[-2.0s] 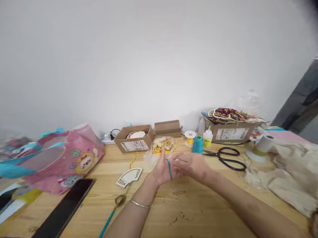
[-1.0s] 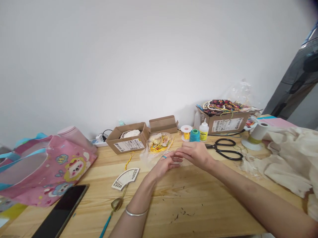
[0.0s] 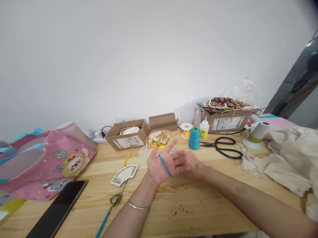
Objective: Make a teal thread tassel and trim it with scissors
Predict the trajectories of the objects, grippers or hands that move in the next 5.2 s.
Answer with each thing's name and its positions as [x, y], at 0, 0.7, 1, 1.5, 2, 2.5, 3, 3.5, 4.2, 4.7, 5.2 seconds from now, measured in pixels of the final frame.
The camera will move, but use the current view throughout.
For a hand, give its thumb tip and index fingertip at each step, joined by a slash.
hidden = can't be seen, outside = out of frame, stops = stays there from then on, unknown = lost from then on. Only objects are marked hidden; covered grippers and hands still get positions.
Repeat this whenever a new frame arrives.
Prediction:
teal thread bundle: [165, 166] [175, 168] [179, 175] [162, 173] [143, 159] [144, 159] [153, 162] [145, 156] [151, 156] [164, 164] [155, 165]
left hand: [159, 146]/[178, 141] [164, 144]/[188, 150] [177, 151]/[203, 167] [172, 165]/[189, 163] [149, 148]/[163, 142] [146, 146]/[155, 139] [153, 147]/[165, 133] [143, 143]/[146, 128] [136, 139]/[153, 128] [155, 142]/[181, 147] [159, 147]/[176, 149]
right hand: [171, 164]/[171, 165] [175, 160]/[179, 161] [175, 157]/[176, 157] [175, 158]/[176, 162] [179, 148]/[180, 151] [191, 142]/[183, 136] [213, 114]/[208, 108] [205, 145]/[198, 141] [165, 169]/[164, 174] [163, 154]/[166, 155] [167, 150]/[173, 157]

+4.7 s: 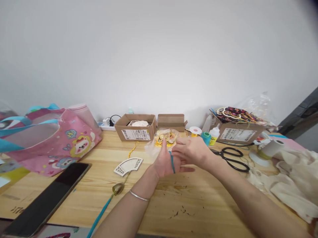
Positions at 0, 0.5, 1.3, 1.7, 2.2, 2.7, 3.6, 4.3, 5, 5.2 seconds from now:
teal thread bundle: [172, 162] [165, 161] [149, 146] [160, 152] [160, 155] [163, 152] [160, 151] [171, 162] [157, 157] [151, 152]
left hand: [166, 138]/[193, 148] [171, 144]/[190, 149] [146, 133]/[151, 122] [158, 134]/[170, 125] [147, 134]/[167, 126] [152, 132]/[171, 128] [144, 133]/[165, 126] [163, 138]/[195, 152] [157, 137]/[173, 136] [145, 133]/[157, 124]
right hand: [173, 152]/[176, 153] [178, 148]/[182, 156] [262, 45]/[258, 48] [245, 99]/[245, 88] [167, 148]/[161, 155] [178, 158]/[178, 161] [172, 164]/[173, 168] [167, 144]/[168, 145] [180, 145]/[184, 151] [180, 152]/[182, 156]

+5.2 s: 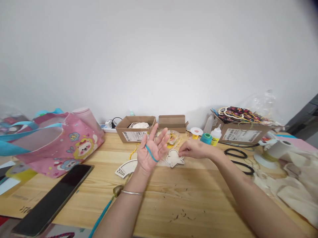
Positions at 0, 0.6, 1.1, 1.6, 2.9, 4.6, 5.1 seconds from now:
teal thread bundle: [151, 154] [157, 152] [163, 154] [167, 158] [159, 151] [154, 150] [160, 153]
left hand: [145, 135]/[156, 126] [141, 135]/[159, 125] [153, 135]/[169, 131] [156, 136]/[180, 137] [146, 134]/[161, 127] [156, 139]/[161, 130] [164, 140]/[174, 135]
right hand: [180, 154]/[182, 157] [166, 164]/[162, 166] [180, 159]/[184, 164] [179, 156]/[180, 160] [174, 158]/[178, 162] unknown

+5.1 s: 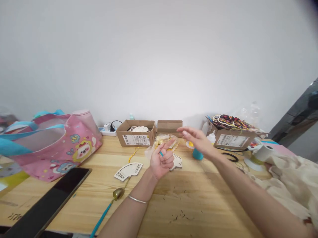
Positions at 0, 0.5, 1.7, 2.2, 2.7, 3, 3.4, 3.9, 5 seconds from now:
teal thread bundle: [162, 155] [164, 161] [181, 174] [175, 175] [165, 159] [162, 156] [163, 157] [178, 171] [164, 158]
left hand: [165, 144]/[174, 138] [152, 141]/[172, 135] [184, 155]/[203, 172] [186, 167]/[200, 176] [166, 145]/[173, 139] [155, 140]/[165, 137] [157, 139]/[170, 137] [177, 156]/[190, 152] [164, 148]/[168, 139]
right hand: [183, 132]/[177, 130] [171, 160]/[167, 166] [178, 161]/[178, 162] [182, 160]/[181, 161] [175, 164]/[173, 165] [175, 167]/[175, 169] [178, 164]/[178, 166] [179, 162]/[180, 164] [174, 168]/[173, 170]

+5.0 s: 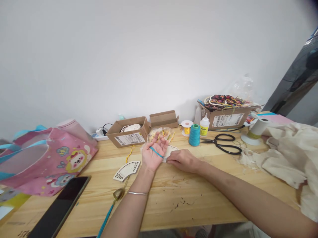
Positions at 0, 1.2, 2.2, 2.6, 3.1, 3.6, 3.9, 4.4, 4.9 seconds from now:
teal thread bundle: [157, 153] [172, 172] [162, 164] [159, 154] [156, 152] [159, 155] [165, 159] [162, 157] [155, 152]
left hand: [156, 143]/[158, 134] [180, 166]/[187, 160] [167, 153]/[169, 157] [158, 142]/[157, 138] [154, 142]/[151, 138] [159, 142]/[159, 138] [166, 147]/[166, 142] [162, 146]/[163, 135] [154, 141]/[152, 129]
right hand: [170, 161]/[169, 163] [169, 159]/[171, 159] [169, 156]/[170, 161] [169, 161]/[170, 162] [183, 140]/[188, 147] [186, 136]/[184, 127] [176, 144]/[168, 136] [169, 152]/[162, 146] [169, 160]/[168, 163]

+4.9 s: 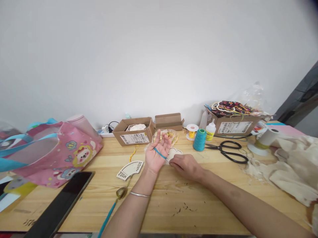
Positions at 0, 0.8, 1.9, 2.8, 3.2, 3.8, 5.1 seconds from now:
teal thread bundle: [160, 153] [171, 159] [174, 173] [165, 156] [177, 168] [176, 169] [159, 154]
left hand: [159, 143]/[159, 131] [165, 140]/[183, 142] [184, 170]/[199, 172] [159, 138]/[172, 135] [173, 148]/[191, 157] [185, 161]/[196, 160] [158, 143]/[160, 135]
right hand: [173, 162]/[172, 166] [174, 159]/[175, 159] [179, 154]/[179, 155] [176, 163]/[176, 165] [176, 160]/[178, 159] [181, 154]/[181, 154] [238, 12]/[231, 24]

